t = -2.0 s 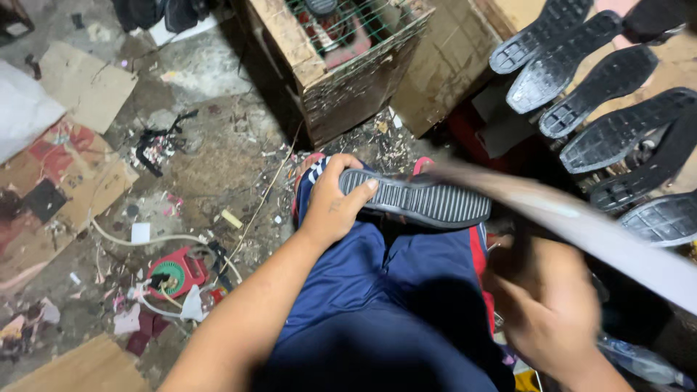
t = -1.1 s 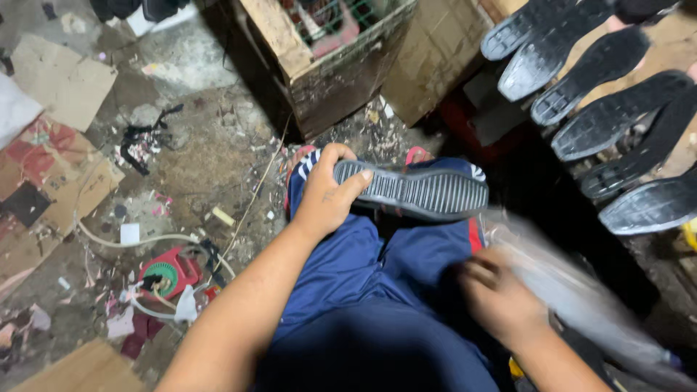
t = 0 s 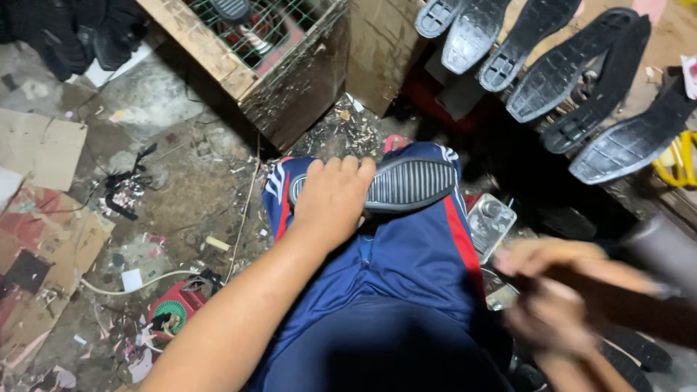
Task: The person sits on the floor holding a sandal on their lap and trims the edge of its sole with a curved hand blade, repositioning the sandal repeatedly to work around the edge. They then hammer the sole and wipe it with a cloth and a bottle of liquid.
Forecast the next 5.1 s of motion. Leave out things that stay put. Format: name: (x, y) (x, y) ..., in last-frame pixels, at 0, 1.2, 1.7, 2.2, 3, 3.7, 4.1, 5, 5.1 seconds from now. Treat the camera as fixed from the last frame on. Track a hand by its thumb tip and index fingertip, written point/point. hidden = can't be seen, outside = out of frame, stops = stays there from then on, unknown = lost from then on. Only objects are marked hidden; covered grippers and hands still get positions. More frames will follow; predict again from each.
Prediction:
black sandal on a wooden last: (376, 186) (380, 189) (380, 190) (374, 187) (369, 188) (367, 186) (368, 187) (378, 209) (379, 211)
cobbler's hammer with curved metal head and wooden handle: (626, 299) (556, 216) (506, 194) (620, 274) (390, 212) (528, 259) (522, 262) (456, 276) (455, 276)
left hand: (356, 210)/(365, 169) (358, 222)/(370, 167) (359, 220)/(370, 171) (358, 214)/(364, 165) (318, 187)/(307, 168) (330, 222)/(315, 176) (331, 220)/(317, 177) (332, 219)/(323, 201) (329, 219)/(321, 203)
right hand: (532, 286)/(522, 260) (497, 230)/(505, 223) (483, 235)/(485, 233) (466, 249)/(469, 245) (393, 248)/(407, 228) (421, 262)/(409, 234) (427, 252)/(412, 252) (462, 313)/(477, 312) (458, 311)/(475, 312)

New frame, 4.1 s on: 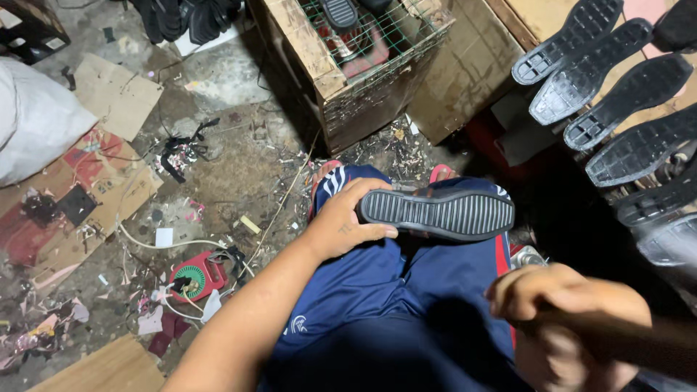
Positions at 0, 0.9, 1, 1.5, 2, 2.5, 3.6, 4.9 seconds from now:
black sandal on a wooden last: (436, 213) (444, 238) (446, 240) (446, 253) (480, 267) (490, 249) (387, 228) (358, 254)
cobbler's hammer with curved metal head and wooden handle: (632, 332) (488, 322) (489, 322) (492, 326) (501, 328) (501, 328) (501, 328) (459, 276)
left hand: (391, 236)/(387, 191) (399, 235)/(389, 216) (397, 235)/(388, 217) (381, 250)/(382, 222) (424, 277)/(414, 250) (434, 306)/(414, 280) (335, 233)/(412, 205) (350, 206)/(363, 214)
right hand: (515, 295)/(492, 290) (487, 362)/(501, 364) (484, 358)/(500, 364) (496, 372)/(523, 364) (470, 341)/(463, 299) (492, 299)/(470, 265) (445, 326)/(435, 276) (444, 285)/(437, 285)

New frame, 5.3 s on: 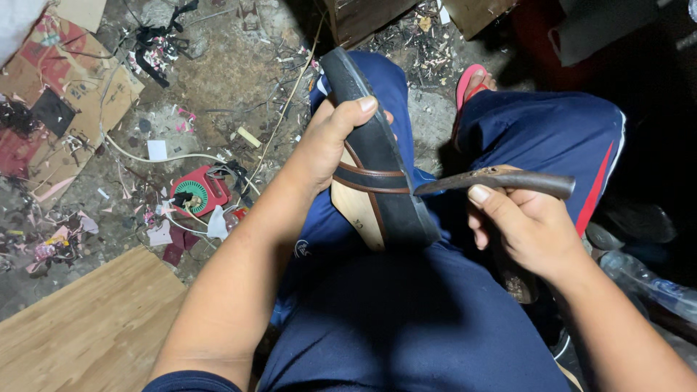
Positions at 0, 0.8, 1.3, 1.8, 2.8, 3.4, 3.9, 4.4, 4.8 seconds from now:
black sandal on a wooden last: (372, 163) (365, 144) (347, 135) (346, 133) (342, 135) (381, 192) (399, 205) (392, 202) (392, 203)
cobbler's hammer with curved metal head and wooden handle: (498, 185) (491, 181) (461, 227) (459, 233) (491, 256) (593, 299) (560, 349) (548, 352) (537, 344)
left hand: (367, 103)/(384, 113) (352, 81)/(353, 82) (324, 59)/(333, 73) (328, 61)/(335, 70) (298, 57)/(339, 87) (342, 95)/(382, 135) (374, 110)/(394, 140) (368, 113)/(388, 140) (376, 114)/(393, 140)
right hand: (477, 192)/(470, 202) (449, 186)/(456, 170) (427, 217)/(434, 196) (431, 220)/(434, 198) (475, 249)/(484, 233) (542, 298)/(557, 273) (493, 324)/(530, 327) (477, 300)/(518, 315) (479, 294)/(526, 319)

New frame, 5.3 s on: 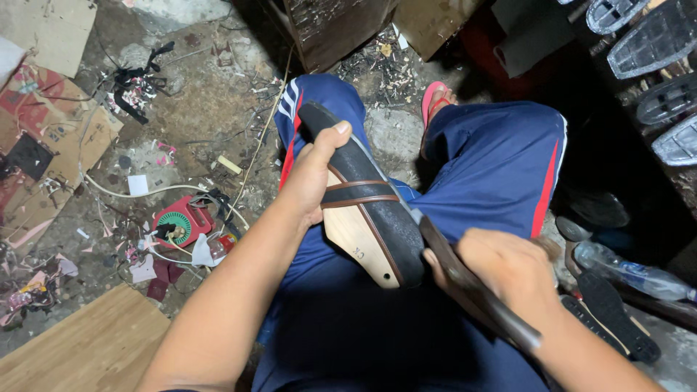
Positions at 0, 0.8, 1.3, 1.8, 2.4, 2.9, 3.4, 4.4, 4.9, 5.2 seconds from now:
black sandal on a wooden last: (363, 203) (372, 204) (371, 200) (371, 198) (372, 183) (391, 199) (386, 210) (374, 212) (374, 216) (378, 218)
cobbler's hammer with curved metal head and wooden handle: (477, 287) (507, 294) (488, 279) (496, 284) (570, 263) (499, 241) (509, 252) (477, 240) (476, 255) (503, 238)
left hand: (341, 127)/(357, 149) (337, 139)/(364, 153) (344, 134)/(354, 143) (346, 135)/(357, 145) (317, 124)/(356, 124) (364, 141)/(384, 146) (345, 137)/(382, 161) (334, 147)/(377, 170) (335, 149)/(377, 170) (329, 150)/(376, 169)
right hand: (436, 267)/(474, 276) (466, 276)/(493, 281) (443, 258)/(482, 266) (442, 257)/(475, 265) (518, 265)/(529, 247) (460, 237)/(496, 234) (480, 258)/(492, 245) (439, 232)/(471, 227) (435, 244)/(473, 240) (473, 244)/(479, 231)

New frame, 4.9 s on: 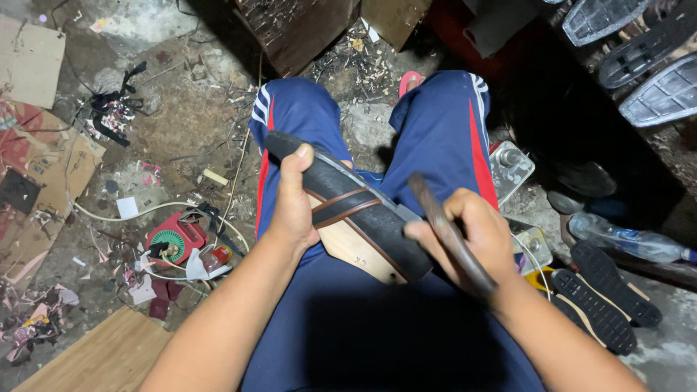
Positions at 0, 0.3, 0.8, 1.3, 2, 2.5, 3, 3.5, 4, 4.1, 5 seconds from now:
black sandal on a wooden last: (350, 210) (353, 212) (352, 204) (309, 179) (309, 179) (309, 178) (308, 178) (310, 176) stops
cobbler's hammer with curved metal head and wooden handle: (451, 237) (474, 217) (448, 216) (410, 215) (389, 199) (402, 197) (392, 209) (385, 194) (371, 177) (377, 186) (365, 138)
left hand: (300, 147)/(349, 164) (293, 149)/(347, 163) (305, 140)/(336, 153) (281, 115)/(304, 119) (282, 126)/(302, 129) (280, 124)/(302, 130) (280, 126)/(304, 132) (281, 124)/(302, 126) (283, 119)/(301, 121) (284, 123)/(301, 121) (285, 124)/(299, 112)
right hand: (410, 231)/(447, 222) (445, 226)/(451, 212) (414, 222)/(440, 207) (377, 216)/(397, 202) (347, 198)/(370, 190) (364, 202)/(384, 198) (350, 202)/(373, 198) (346, 188)/(370, 185) (335, 171)/(362, 168) (334, 179)/(360, 174) (333, 164)/(341, 137)

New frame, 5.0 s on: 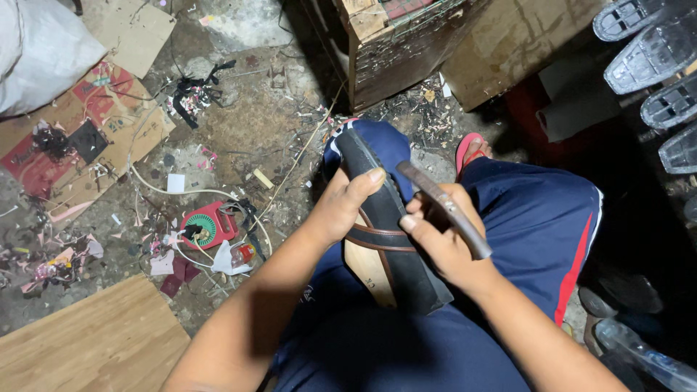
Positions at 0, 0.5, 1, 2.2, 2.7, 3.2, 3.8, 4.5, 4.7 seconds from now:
black sandal on a wooden last: (384, 226) (386, 224) (387, 225) (388, 214) (394, 218) (392, 216) (396, 213) (412, 231) (433, 245)
cobbler's hammer with curved metal head and wooden handle: (446, 209) (458, 176) (446, 220) (444, 220) (440, 195) (444, 209) (436, 170) (486, 218) (510, 194)
left hand: (376, 174)/(386, 163) (381, 170)/(387, 169) (385, 168)/(392, 156) (388, 139)/(381, 137) (383, 131)/(391, 138) (378, 130)/(386, 138) (372, 124)/(385, 139) (399, 150)/(417, 151) (440, 155)/(442, 171)
right hand: (409, 224)/(422, 201) (418, 177)/(432, 157) (413, 210)/(438, 203) (411, 204)/(437, 203) (407, 182)/(434, 178) (408, 193)/(435, 192) (403, 165)/(428, 166) (439, 217)/(464, 204) (459, 184)/(489, 174)

